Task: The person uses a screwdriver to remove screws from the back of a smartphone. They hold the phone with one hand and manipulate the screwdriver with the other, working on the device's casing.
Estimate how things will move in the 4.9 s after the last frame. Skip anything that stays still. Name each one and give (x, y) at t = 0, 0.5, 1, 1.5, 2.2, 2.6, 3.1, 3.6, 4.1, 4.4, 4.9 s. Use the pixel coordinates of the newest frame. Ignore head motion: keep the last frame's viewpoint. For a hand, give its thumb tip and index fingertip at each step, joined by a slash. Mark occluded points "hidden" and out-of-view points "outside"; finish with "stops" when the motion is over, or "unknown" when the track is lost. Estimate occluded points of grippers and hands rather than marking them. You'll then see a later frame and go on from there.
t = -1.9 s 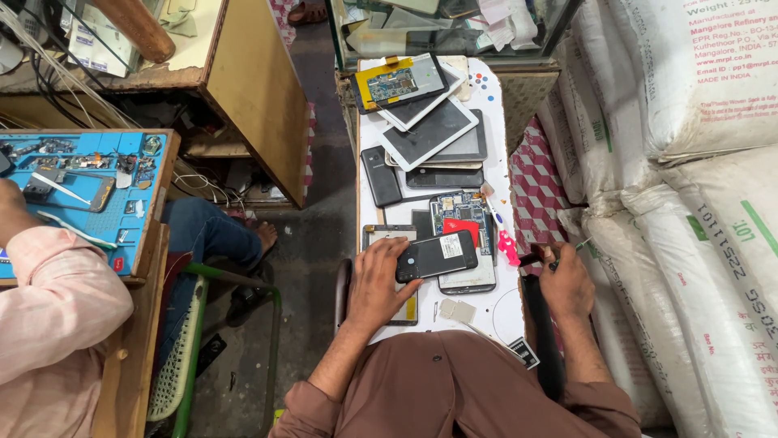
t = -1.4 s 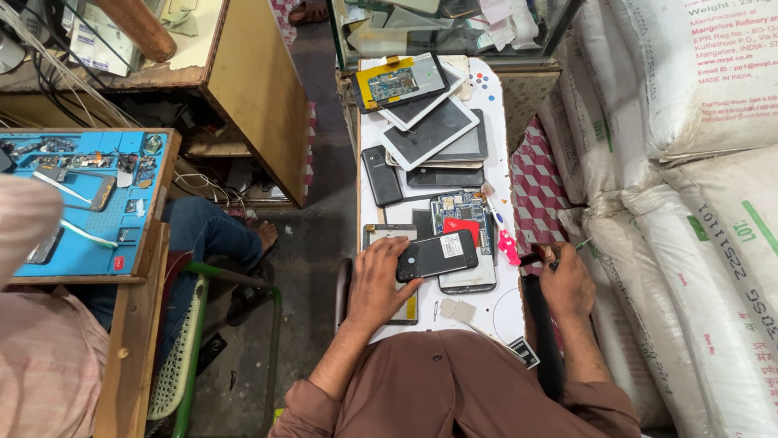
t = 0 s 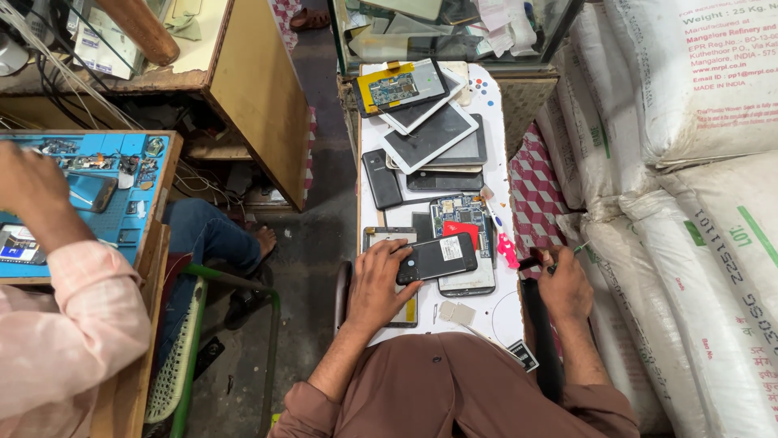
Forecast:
black smartphone with white label: (435, 258) (435, 257) (434, 255) (443, 256) (449, 251) (447, 252) (444, 251) stops
green and black screwdriver: (556, 266) (555, 266) (555, 264) (602, 266) (535, 277) (537, 258) (530, 249) (529, 256) (523, 257) (517, 262) (516, 263)
right hand: (546, 257)/(557, 251) (546, 256)/(556, 250) (546, 257)/(556, 251) (603, 267)/(595, 244) (517, 265)/(518, 259) (521, 255)/(537, 243) (514, 252)/(562, 237) (515, 256)/(569, 247) (511, 258)/(556, 246) (506, 262)/(545, 256) (504, 264)/(544, 261)

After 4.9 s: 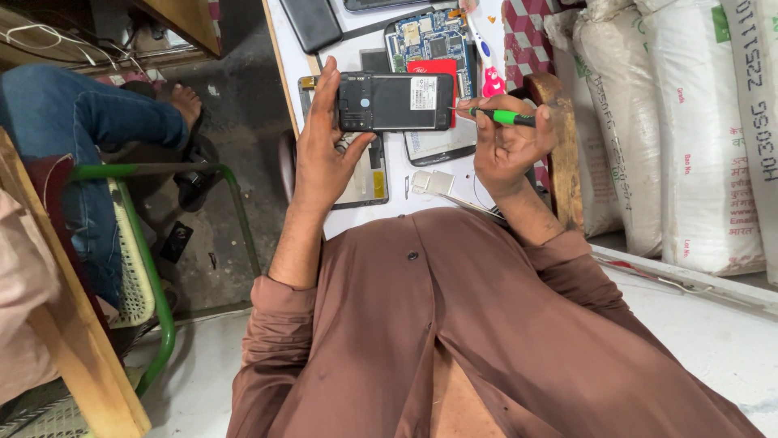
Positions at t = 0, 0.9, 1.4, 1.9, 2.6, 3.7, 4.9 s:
green and black screwdriver: (498, 116) (497, 108) (482, 110) (483, 114) (480, 122) (485, 98) (521, 74)
right hand: (482, 117)/(541, 109) (478, 107)/(537, 84) (467, 112)/(502, 88) (473, 118)/(507, 91) (465, 122)/(498, 108) (470, 114)/(505, 78) (506, 82)/(562, 35)

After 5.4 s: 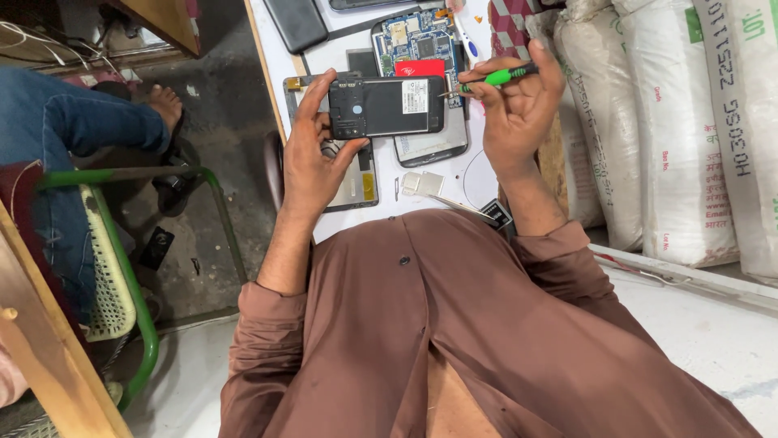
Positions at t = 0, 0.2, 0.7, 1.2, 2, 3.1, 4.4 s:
green and black screwdriver: (492, 79) (488, 80) (472, 84) (520, 59) (493, 69) (471, 73) (471, 57)
right hand: (482, 82)/(535, 44) (476, 84)/(524, 45) (460, 88)/(485, 55) (505, 72)/(555, 21) (484, 72)/(528, 34) (456, 80)/(484, 48) (458, 63)/(478, 27)

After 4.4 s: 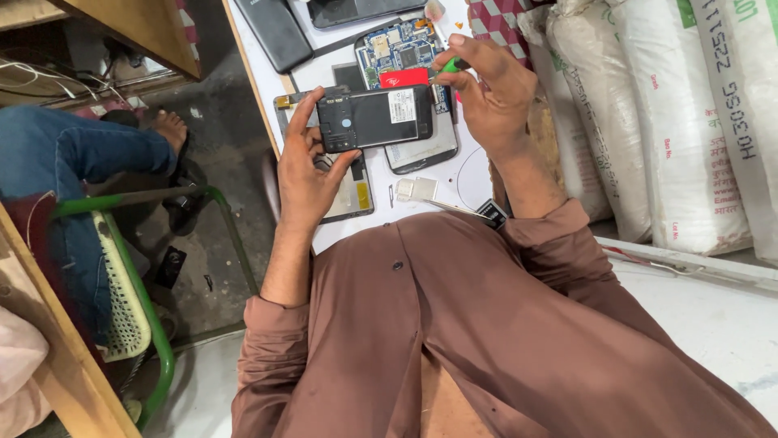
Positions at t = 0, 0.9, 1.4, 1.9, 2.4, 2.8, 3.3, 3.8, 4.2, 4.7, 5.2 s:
green and black screwdriver: (450, 67) (453, 67) (464, 62) (464, 69) (459, 68) (454, 69) (456, 68) (456, 67) (458, 68) (476, 60) (499, 65)
right hand: (439, 73)/(452, 38) (442, 72)/(450, 40) (456, 69)/(470, 32) (455, 85)/(476, 45) (446, 80)/(470, 35) (445, 76)/(464, 34) (450, 74)/(463, 32) (448, 82)/(464, 41) (448, 76)/(469, 37) (470, 68)/(499, 22) (498, 68)/(538, 31)

